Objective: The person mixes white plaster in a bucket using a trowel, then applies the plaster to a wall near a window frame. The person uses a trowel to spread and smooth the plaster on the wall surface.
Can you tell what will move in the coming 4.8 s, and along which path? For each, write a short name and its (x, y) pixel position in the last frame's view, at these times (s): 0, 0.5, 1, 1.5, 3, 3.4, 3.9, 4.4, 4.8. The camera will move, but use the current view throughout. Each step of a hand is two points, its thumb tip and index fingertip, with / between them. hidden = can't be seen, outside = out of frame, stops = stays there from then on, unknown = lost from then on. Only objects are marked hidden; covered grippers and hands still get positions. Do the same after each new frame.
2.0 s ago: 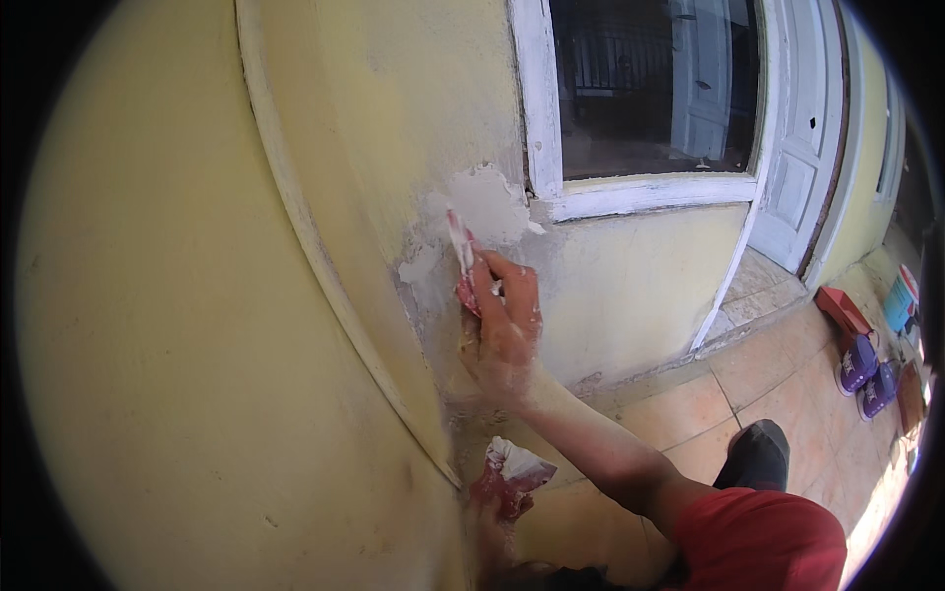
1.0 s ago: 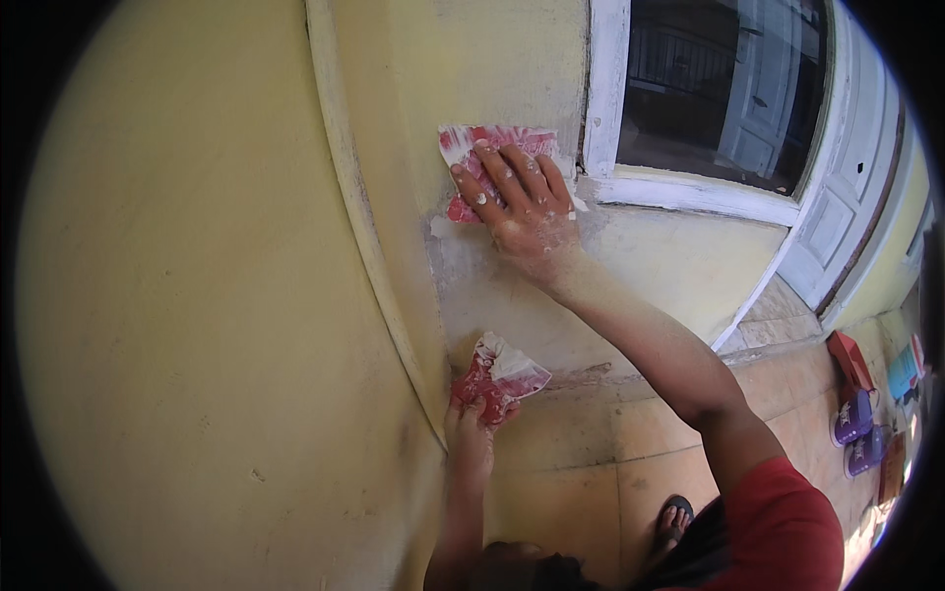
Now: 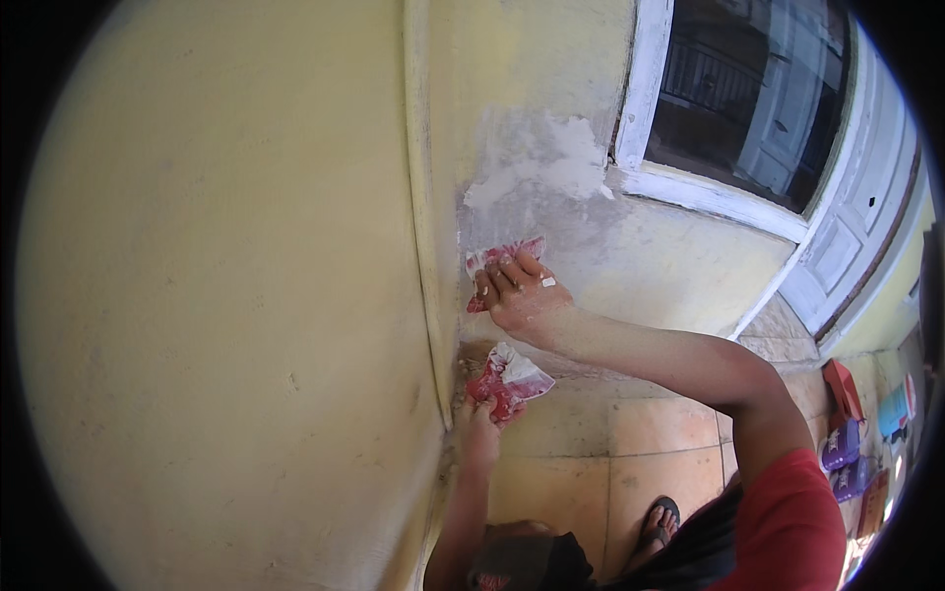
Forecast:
red plastic plaster scraper: (501, 269) (507, 293) (584, 373) (589, 410) (523, 160) (510, 224) (524, 166) (524, 303) (502, 179)
red plastic plaster scraper: (506, 383) (505, 388) (532, 385) (536, 391) (517, 399) (522, 405) stops
left hand: (492, 398)/(491, 381) (489, 403)/(490, 387) (506, 396)/(512, 375) (518, 402)/(523, 380) (500, 414)/(503, 399) (504, 417)/(507, 402) stops
right hand: (505, 298)/(488, 267) (510, 307)/(506, 286) (612, 391)/(586, 380) (620, 412)/(590, 403) (536, 199)/(513, 161) (514, 253)/(503, 221) (536, 201)/(514, 164) (536, 321)/(524, 297) (513, 204)/(497, 168)

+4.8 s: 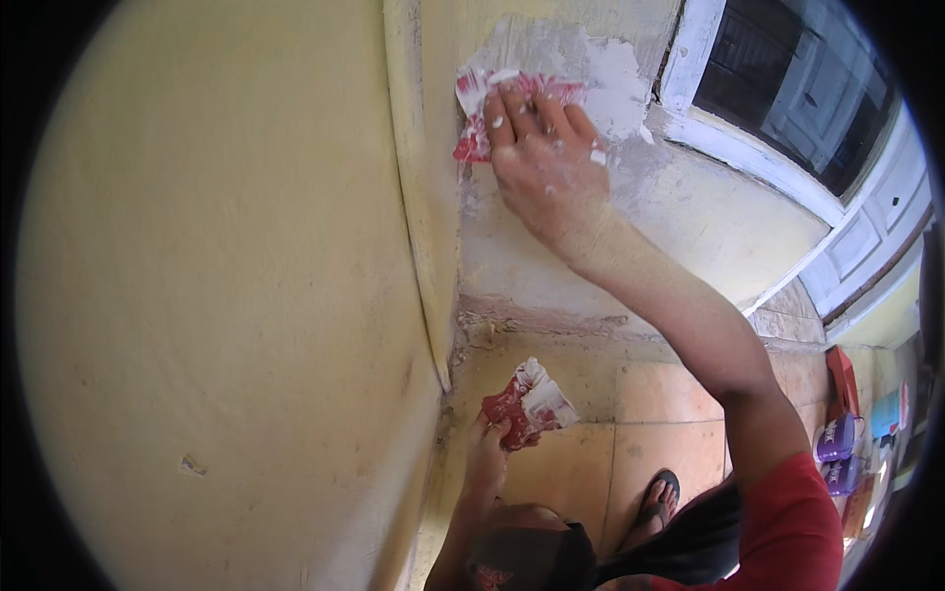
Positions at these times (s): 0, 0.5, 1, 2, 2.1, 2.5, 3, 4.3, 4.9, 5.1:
red plastic plaster scraper: (509, 109) (521, 202) (486, 127) (508, 168) (506, 203) (546, 140) (504, 269) (583, 402) (596, 342) (619, 338)
left hand: (506, 419)/(510, 401) (503, 419)/(507, 400) (506, 421)/(510, 403) (506, 423)/(511, 405) (505, 423)/(510, 406) (507, 421)/(511, 403) (506, 424)/(511, 405) (504, 415)/(514, 388) (493, 409)/(499, 372) (505, 414)/(515, 381)
right hand: (523, 143)/(504, 94) (520, 241)/(505, 202) (519, 169)/(480, 137) (499, 211)/(488, 169) (494, 248)/(486, 211) (564, 189)/(540, 140) (499, 293)/(493, 263) (582, 431)/(580, 406) (612, 356)/(603, 339) (620, 369)/(618, 341)

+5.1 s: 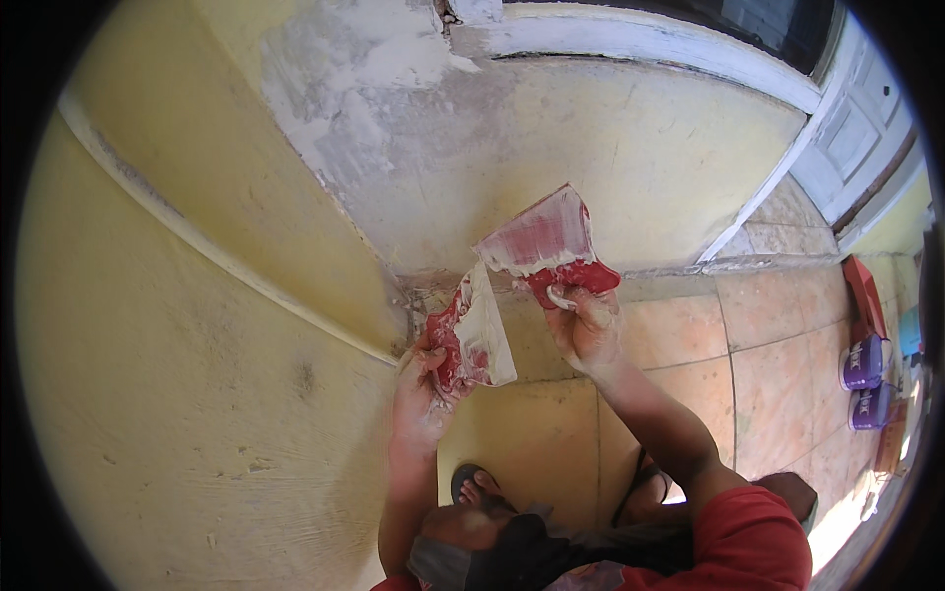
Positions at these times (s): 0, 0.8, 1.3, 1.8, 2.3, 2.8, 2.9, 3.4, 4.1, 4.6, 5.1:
red plastic plaster scraper: (552, 251) (559, 281) (529, 297) (541, 329) (464, 182) (427, 120) (455, 164) (413, 86) (468, 203) (459, 178) (404, 35)
red plastic plaster scraper: (468, 335) (431, 300) (449, 298) (470, 313) (468, 330) (477, 328) stops
left hand: (436, 356)/(447, 319) (410, 330)/(405, 299) (434, 317)/(432, 291) (456, 325)/(452, 305) (454, 347)/(454, 328) (463, 348)/(464, 332) (461, 347)/(462, 331) (460, 343)/(464, 327) (466, 350)/(468, 334) stops
right hand: (560, 288)/(552, 256) (564, 318)/(551, 293) (552, 318)/(522, 287) (557, 338)/(551, 324) (494, 209)/(462, 183) (465, 159)/(445, 140) (481, 192)/(463, 173) (419, 117)/(395, 83) (467, 222)/(452, 195) (451, 206)/(439, 181) (416, 70)/(381, 33)

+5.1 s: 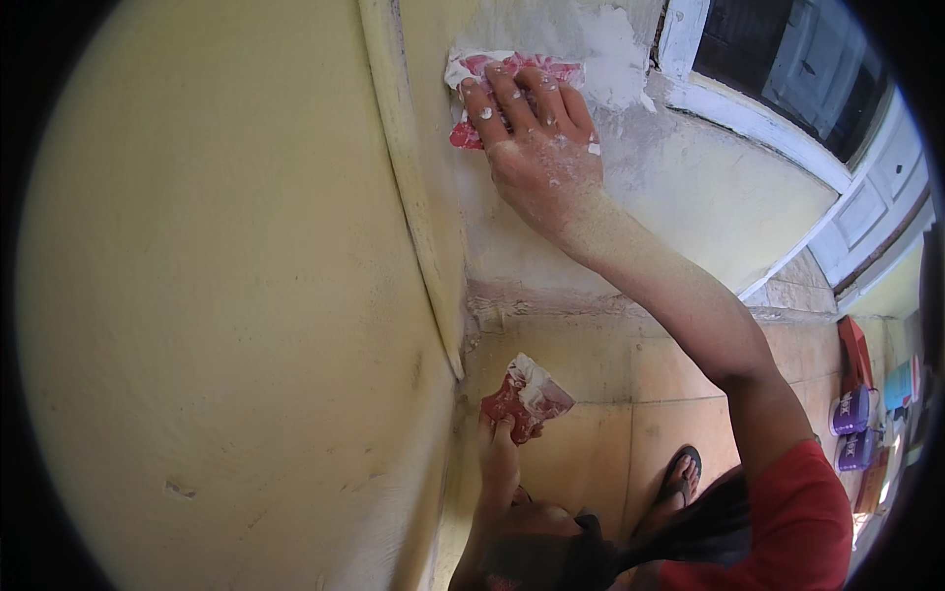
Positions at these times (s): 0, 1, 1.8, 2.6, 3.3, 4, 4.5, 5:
red plastic plaster scraper: (505, 93) (532, 172) (585, 338) (609, 346) (576, 357) (611, 342) (616, 394) (596, 349)
red plastic plaster scraper: (524, 397) (524, 404) (525, 393) (508, 358) (520, 362) (506, 371) (560, 338) (677, 412)
left hand: (510, 418)/(512, 397) (510, 421)/(509, 402) (500, 410)/(504, 391) (499, 385)/(482, 363) (517, 392)/(502, 372) (501, 397)/(485, 378) (549, 375)/(529, 331) (698, 548)/(654, 431)
right hand: (511, 139)/(479, 85) (527, 216)/(510, 176) (603, 353)/(588, 341) (615, 356)/(608, 348) (586, 359)/(576, 355) (626, 351)/(610, 334) (622, 403)/(619, 393) (594, 358)/(594, 347)

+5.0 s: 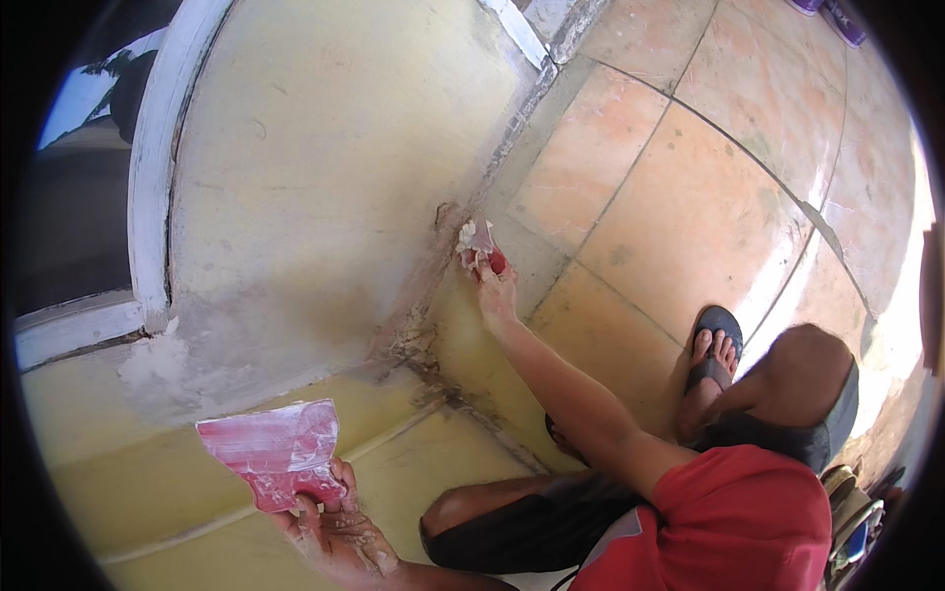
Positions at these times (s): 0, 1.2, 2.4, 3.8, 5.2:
red plastic plaster scraper: (478, 248) (388, 289) (410, 277) (405, 315) (434, 311)
red plastic plaster scraper: (278, 452) (280, 431) (275, 414) (287, 403) (329, 398)
left hand: (297, 506)/(261, 473) (296, 480)/(276, 446) (285, 463)/(263, 430) (296, 441)/(278, 424) (317, 434)/(311, 400)
right hand: (481, 258)/(480, 245) (390, 314)/(392, 281) (407, 297)/(413, 265) (422, 319)/(411, 310) (457, 339)/(428, 309)

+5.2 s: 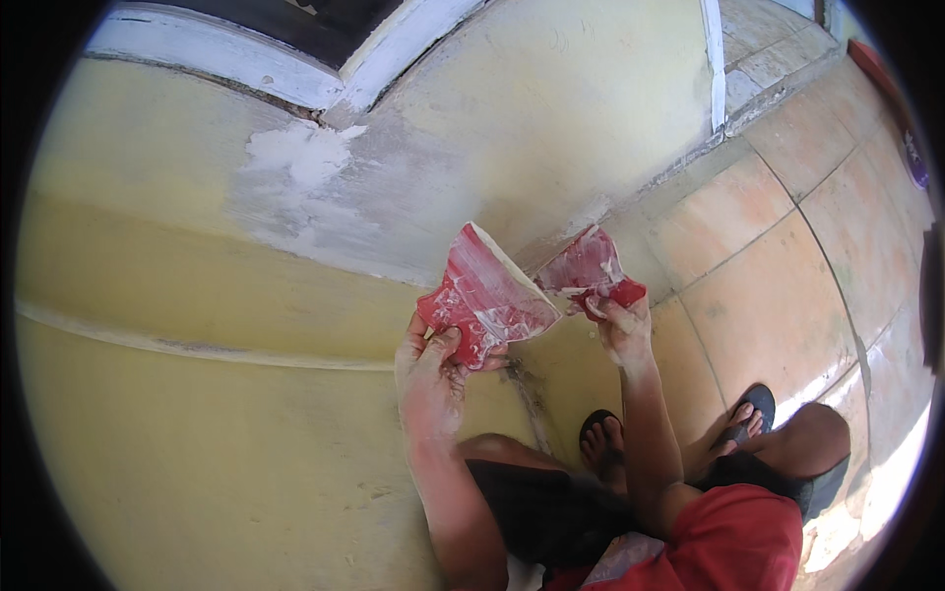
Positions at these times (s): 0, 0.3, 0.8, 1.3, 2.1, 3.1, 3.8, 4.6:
red plastic plaster scraper: (591, 273) (609, 267) (560, 301) (568, 275) (564, 265) (592, 259) (582, 235) (577, 235)
red plastic plaster scraper: (481, 300) (510, 320) (501, 303) (459, 263) (484, 268) (455, 288) (420, 298) (424, 292)
left hand: (453, 327)/(452, 295) (471, 338)/(468, 306) (467, 330)/(466, 292) (445, 306)/(425, 287) (466, 311)/(445, 292) (440, 324)/(431, 297) (408, 329)/(382, 307) (412, 321)/(391, 304)
right hand: (596, 304)/(588, 269) (630, 273)/(598, 240) (575, 305)/(557, 291) (592, 283)/(584, 267) (586, 277)/(578, 264) (610, 275)/(603, 252) (568, 247)/(590, 226) (590, 218)/(579, 219)

